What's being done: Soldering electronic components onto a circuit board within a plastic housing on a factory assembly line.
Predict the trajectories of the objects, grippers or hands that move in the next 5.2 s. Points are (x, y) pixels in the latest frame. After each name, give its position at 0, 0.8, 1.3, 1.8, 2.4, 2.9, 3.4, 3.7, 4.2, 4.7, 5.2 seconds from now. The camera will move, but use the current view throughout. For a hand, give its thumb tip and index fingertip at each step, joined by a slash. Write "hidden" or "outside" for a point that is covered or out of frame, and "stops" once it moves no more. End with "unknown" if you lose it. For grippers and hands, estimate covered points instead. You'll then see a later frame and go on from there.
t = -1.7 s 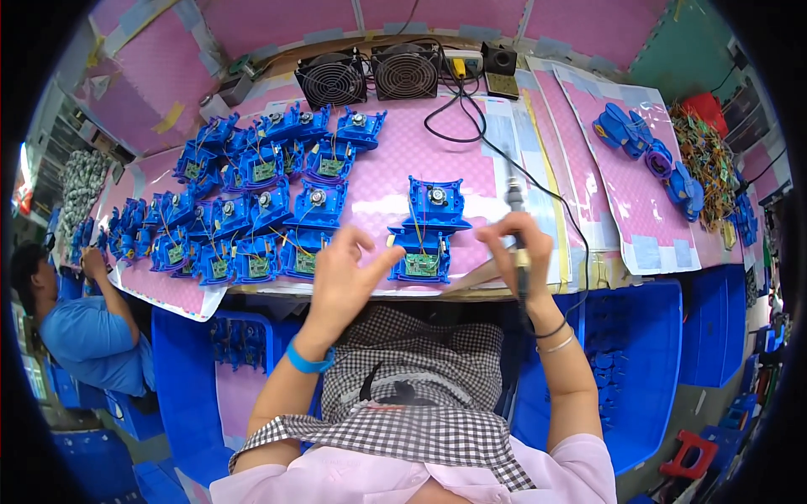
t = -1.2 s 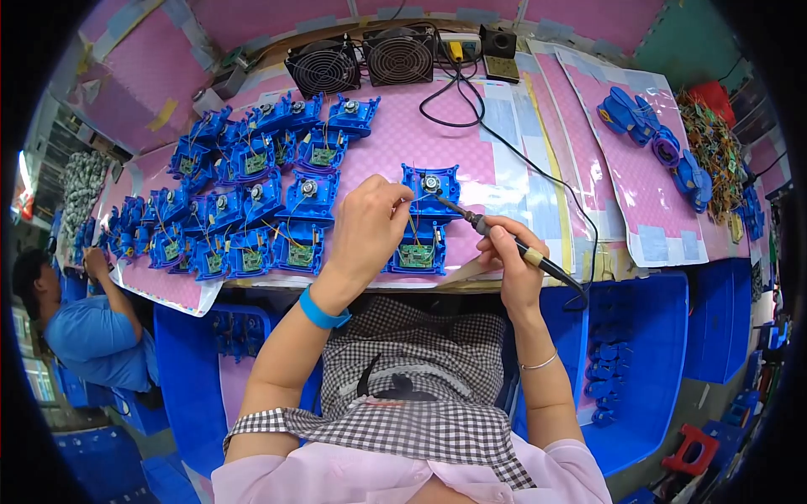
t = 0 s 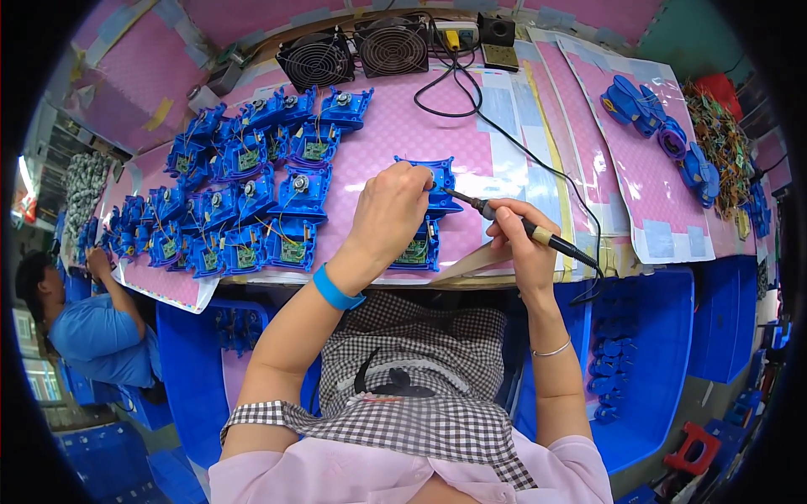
soldering iron: (525, 226) (527, 224) (523, 227) (521, 227) (519, 229) (520, 229) (527, 227) (536, 224) (520, 231) (508, 230) (505, 229)
left hand: (420, 189)/(423, 185) (400, 167)/(395, 164) (426, 187)/(421, 180) (426, 197)/(426, 193) (428, 198)/(429, 192) (427, 197)/(427, 193) (427, 196)/(429, 193) (427, 196)/(427, 193) (397, 187)/(388, 182) (410, 195)/(411, 188) (410, 195)/(410, 186)
right hand: (502, 209)/(492, 202) (502, 209)/(492, 201) (501, 211)/(491, 203) (501, 212)/(491, 204) (499, 214)/(490, 206) (499, 214)/(489, 204) (505, 218)/(505, 203) (513, 214)/(521, 193) (494, 221)/(496, 203) (480, 219)/(480, 203) (476, 216)/(476, 201)

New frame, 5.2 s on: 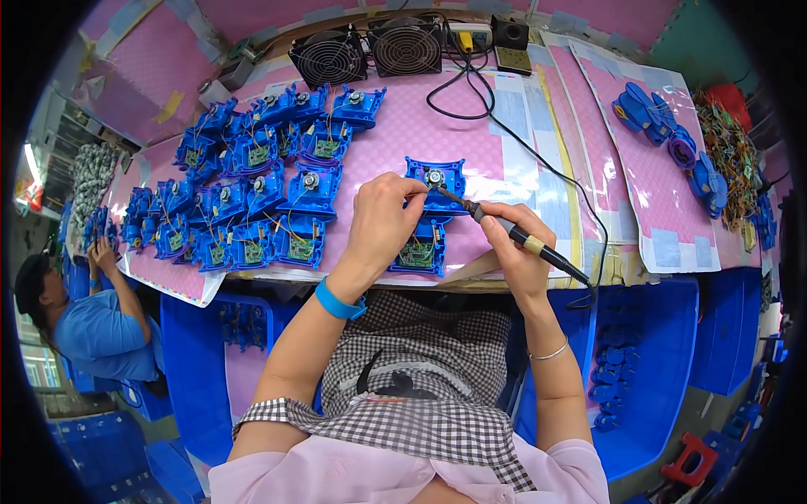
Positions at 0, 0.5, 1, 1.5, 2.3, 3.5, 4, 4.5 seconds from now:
soldering iron: (514, 233) (532, 230) (617, 223) (594, 203) (556, 173) (515, 152) (574, 162) (523, 175)
blue housing half with speaker: (436, 183) (436, 183) (436, 183) (433, 173) (128, 212) hidden hidden hidden
blue housing half with circuit board: (419, 249) (419, 249) (419, 249) (407, 217) (123, 229) hidden hidden hidden
blue housing half with speaker: (633, 106) (633, 106) (633, 106) (636, 102) (497, 173) (492, 150) (505, 192) (479, 152)
blue housing half with circuit board: hidden hidden hidden (634, 111) (470, 191) (497, 160) (486, 177) (424, 257)
left hand: (420, 196)/(420, 187) (419, 196)/(420, 189) (429, 228)/(412, 210) (409, 251)/(412, 223) (146, 216)/(139, 212) (447, 170)/(445, 169) (469, 194)/(465, 184) (392, 271)/(393, 257)
right hand: (485, 219)/(486, 204) (509, 220)/(510, 204) (607, 197)/(599, 185) (629, 99)/(637, 85) (512, 181)/(532, 155) (472, 168)/(507, 157) (544, 146)/(561, 153) (514, 176)/(520, 174)

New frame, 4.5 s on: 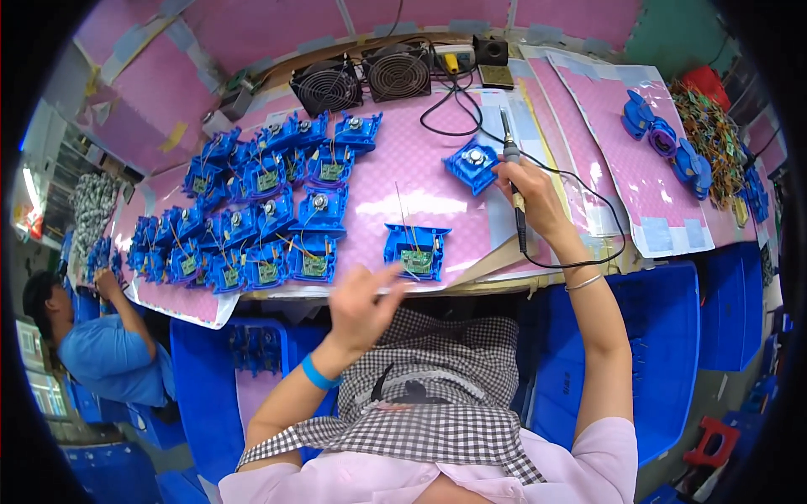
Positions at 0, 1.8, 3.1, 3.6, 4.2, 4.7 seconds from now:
soldering iron: (514, 183) (517, 242) (537, 233) stops
blue housing half with speaker: (473, 165) (448, 204) stops
left hand: (401, 281)/(402, 267) (419, 213)/(422, 201) (445, 210)/(448, 200) (380, 200)/(375, 192) (436, 204)/(431, 199) (448, 214)/(446, 209)
right hand: (506, 184)/(511, 182) (498, 237)/(494, 222) (511, 226)/(506, 214) stops

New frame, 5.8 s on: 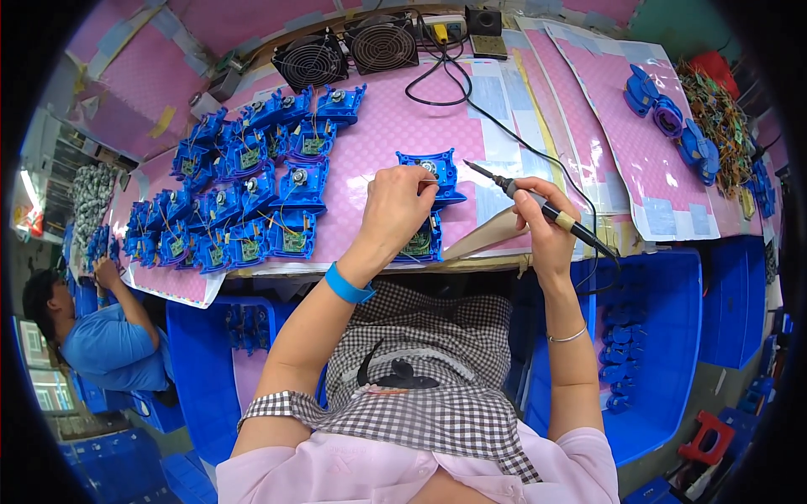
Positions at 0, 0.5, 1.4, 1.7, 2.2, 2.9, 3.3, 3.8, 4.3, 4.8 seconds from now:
soldering iron: (540, 205) (526, 210) (547, 209) (538, 202) (513, 216) (513, 216) (510, 215) (519, 214) (531, 210) (591, 181)
blue housing half with circuit board: (417, 239) (417, 239) (417, 239) (417, 239) (417, 239) (417, 239) (417, 239) (417, 239) (417, 239) (432, 222)
right hand: (520, 193)/(515, 183) (498, 201)/(494, 190) (525, 199)/(533, 178) (517, 197)/(519, 178) (482, 204)/(485, 182) (484, 207)/(484, 191) (481, 205)/(481, 190) (492, 205)/(493, 189) (510, 203)/(511, 187) (581, 172)/(578, 153)

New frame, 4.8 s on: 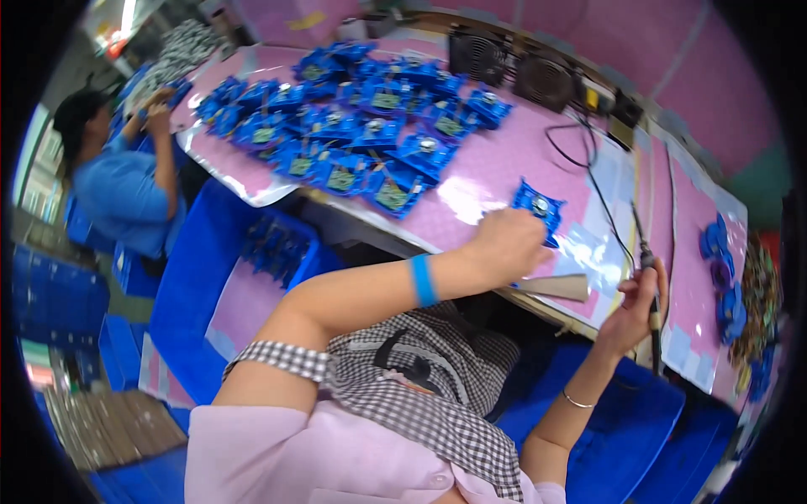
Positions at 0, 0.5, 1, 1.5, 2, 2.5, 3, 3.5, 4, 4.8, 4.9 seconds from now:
soldering iron: (651, 283) (675, 267) (659, 264) (706, 315) (721, 238) (597, 243) (571, 256) (600, 253) (637, 248) (612, 247) (596, 239)
blue housing half with speaker: (538, 208) (462, 115) (259, 48) hidden hidden hidden hidden hidden hidden hidden hidden
blue housing half with circuit board: (520, 249) (423, 141) (236, 70) hidden hidden hidden hidden hidden hidden hidden hidden
blue housing half with speaker: (715, 237) (715, 237) (715, 237) (715, 237) (714, 230) (565, 214) (557, 234) (553, 238) (596, 227) (575, 218) (562, 206)
blue housing half with circuit board: hidden hidden hidden hidden (708, 235) (571, 236) (545, 251) (545, 260) (516, 207) (491, 245) (488, 251)
left hand: (541, 254)/(522, 243) (421, 165)/(425, 148) (249, 62)/(251, 61) (247, 64)/(244, 59) unknown
right hand: (648, 272)/(652, 256) (676, 267)/(677, 251) (662, 258)/(663, 243) (709, 288)/(712, 282) (709, 223)/(721, 234) (564, 235)/(593, 236) (536, 261)/(566, 253) (556, 248)/(587, 248) (612, 225)/(628, 239) (596, 245)/(606, 241) (583, 232)/(589, 228)

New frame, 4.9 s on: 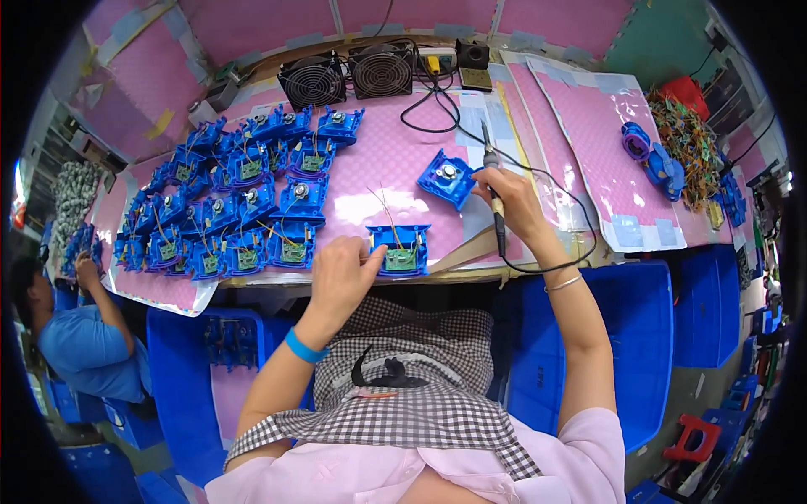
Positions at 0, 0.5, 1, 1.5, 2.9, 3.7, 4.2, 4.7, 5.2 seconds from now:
soldering iron: (494, 189) (448, 211) (527, 229) (489, 231) (496, 234) (507, 231) (504, 225) stops
blue housing half with speaker: (448, 178) (422, 187) stops
left hand: (381, 249)/(360, 259) (390, 237)/(368, 244) (373, 201)/(383, 193) (392, 196)/(394, 192) (396, 198)/(396, 196) (400, 200)/(400, 189) (411, 197)/(413, 193) (398, 185)/(395, 175) (408, 190)/(401, 187)
right hand: (479, 189)/(482, 183) (444, 214)/(440, 205) (514, 210)/(499, 199) (465, 219)/(464, 211) (471, 223)/(472, 210) (484, 214)/(481, 197) (475, 216)/(469, 207) stops

